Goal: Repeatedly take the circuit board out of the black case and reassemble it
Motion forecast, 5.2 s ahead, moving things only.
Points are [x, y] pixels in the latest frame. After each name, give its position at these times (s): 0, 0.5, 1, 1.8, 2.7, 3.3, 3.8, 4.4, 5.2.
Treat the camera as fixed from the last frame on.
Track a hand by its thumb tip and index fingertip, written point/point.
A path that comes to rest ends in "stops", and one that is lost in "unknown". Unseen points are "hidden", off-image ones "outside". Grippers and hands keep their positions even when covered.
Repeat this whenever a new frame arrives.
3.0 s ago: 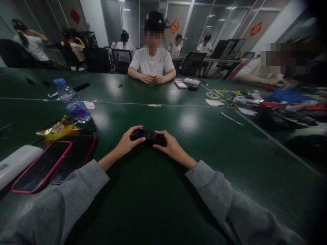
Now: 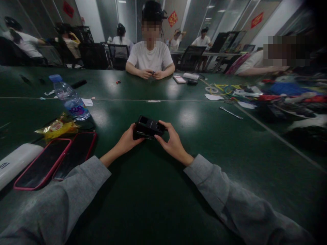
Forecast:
black plastic case: [151, 126] [149, 133] [149, 135] [148, 138] [148, 133] [151, 127] [165, 123] [165, 123] [149, 133]
left hand: [144, 139]/[141, 124] [144, 140]/[138, 119] [147, 140]/[139, 119] [142, 129]/[144, 126] [145, 139]/[141, 120] [144, 139]/[140, 122] [144, 138]/[142, 122] [144, 138]/[143, 123] [147, 141]/[138, 117]
right hand: [157, 136]/[159, 122] [155, 140]/[154, 127] [155, 142]/[153, 130] [154, 142]/[166, 118] [154, 139]/[151, 128] [157, 136]/[156, 123] [168, 127]/[169, 118] [168, 128]/[169, 118] [155, 140]/[153, 129]

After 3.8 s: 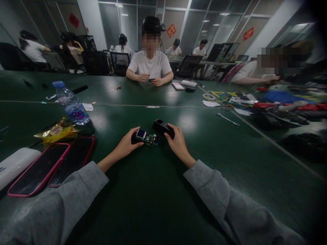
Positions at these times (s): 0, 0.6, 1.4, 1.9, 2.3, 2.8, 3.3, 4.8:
black plastic case: [163, 129] [163, 129] [147, 139] [147, 139] [147, 138] [147, 139] [148, 138] [153, 129]
right hand: [167, 133]/[167, 124] [166, 134]/[167, 124] [153, 146]/[151, 134] [152, 146]/[150, 134] [153, 146]/[151, 135] [152, 146]/[150, 134] [153, 147]/[151, 134] [159, 138]/[160, 125]

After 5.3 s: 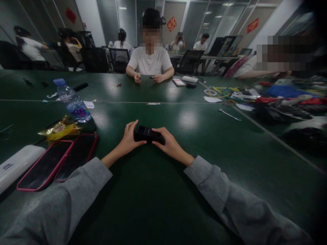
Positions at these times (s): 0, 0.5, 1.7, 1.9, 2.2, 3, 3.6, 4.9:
black plastic case: [150, 135] [148, 137] [148, 138] [147, 139] [147, 138] [148, 138] [148, 137] [165, 125]
left hand: [146, 143]/[139, 121] [140, 130]/[142, 126] [142, 131]/[145, 133] [141, 130]/[145, 132] [141, 129]/[144, 131] [142, 130]/[145, 131] [140, 129]/[144, 132] [145, 140]/[141, 123]
right hand: [155, 142]/[153, 130] [155, 145]/[150, 135] [155, 145]/[149, 136] [155, 145]/[150, 136] [155, 144]/[150, 136] [155, 144]/[150, 136] [155, 144]/[150, 135] [167, 131]/[169, 121]

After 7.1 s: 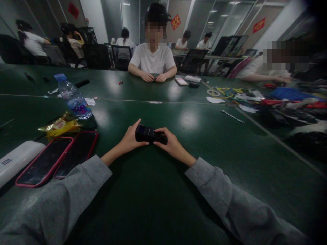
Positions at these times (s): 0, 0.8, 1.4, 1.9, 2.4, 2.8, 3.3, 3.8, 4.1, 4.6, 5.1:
black plastic case: [151, 135] [150, 136] [151, 137] [153, 137] [153, 138] [152, 137] [153, 134] [155, 131] [183, 117] [159, 127] [153, 135]
left hand: [147, 144]/[141, 119] [148, 143]/[146, 126] [148, 145]/[148, 126] [150, 144]/[148, 125] [145, 131]/[148, 129] [144, 129]/[148, 130] [143, 126]/[147, 131] [148, 142]/[147, 129] [147, 142]/[147, 131] [147, 142]/[147, 130] [149, 144]/[147, 128]
right hand: [156, 143]/[155, 132] [156, 144]/[156, 134] [155, 139]/[154, 128] [156, 140]/[156, 129] [156, 140]/[155, 130] [156, 138]/[154, 131] [155, 142]/[154, 130] [158, 136]/[158, 127] [185, 122]/[188, 117] [162, 133]/[165, 123] [156, 142]/[156, 129]

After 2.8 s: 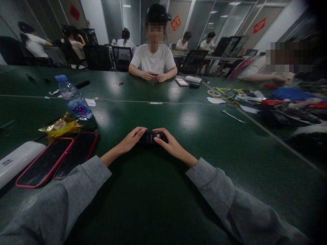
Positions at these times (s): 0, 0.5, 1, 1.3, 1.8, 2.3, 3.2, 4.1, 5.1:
black plastic case: [152, 137] [153, 135] [155, 132] [183, 117] [159, 128] [153, 135] [152, 138] stops
left hand: [144, 130]/[148, 130] [143, 127]/[147, 132] [148, 143]/[147, 129] [147, 142]/[147, 131] [147, 142]/[147, 131] [149, 145]/[147, 129] [147, 137]/[149, 131] stops
right hand: [156, 139]/[154, 132] [155, 143]/[154, 130] [158, 137]/[158, 128] [185, 122]/[189, 117] [162, 134]/[165, 123] [156, 143]/[156, 130] [156, 145]/[155, 132] [157, 142]/[155, 132] [157, 141]/[155, 133]

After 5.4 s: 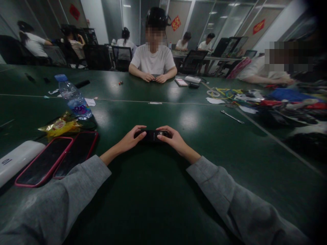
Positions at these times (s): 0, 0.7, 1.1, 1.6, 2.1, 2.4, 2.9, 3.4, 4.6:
black plastic case: [153, 135] [154, 134] [154, 133] [156, 131] [157, 130] [157, 129] [163, 124] [158, 127] [151, 137]
green circuit board with small screen: hidden hidden hidden [142, 134] [145, 134] [146, 135] [150, 133] [147, 135] hidden
left hand: [145, 132]/[146, 127] [145, 131]/[147, 129] [146, 129]/[146, 129] [148, 143]/[147, 129] [147, 139]/[145, 130] [147, 139]/[145, 131] [147, 139]/[146, 130] [147, 139]/[145, 130] [148, 143]/[149, 130]
right hand: [159, 136]/[157, 131] [159, 134]/[157, 130] [158, 136]/[158, 127] [158, 138]/[158, 126] [159, 136]/[161, 126] [160, 135]/[161, 126] [167, 128]/[168, 122] [161, 133]/[163, 124] [156, 143]/[155, 132]

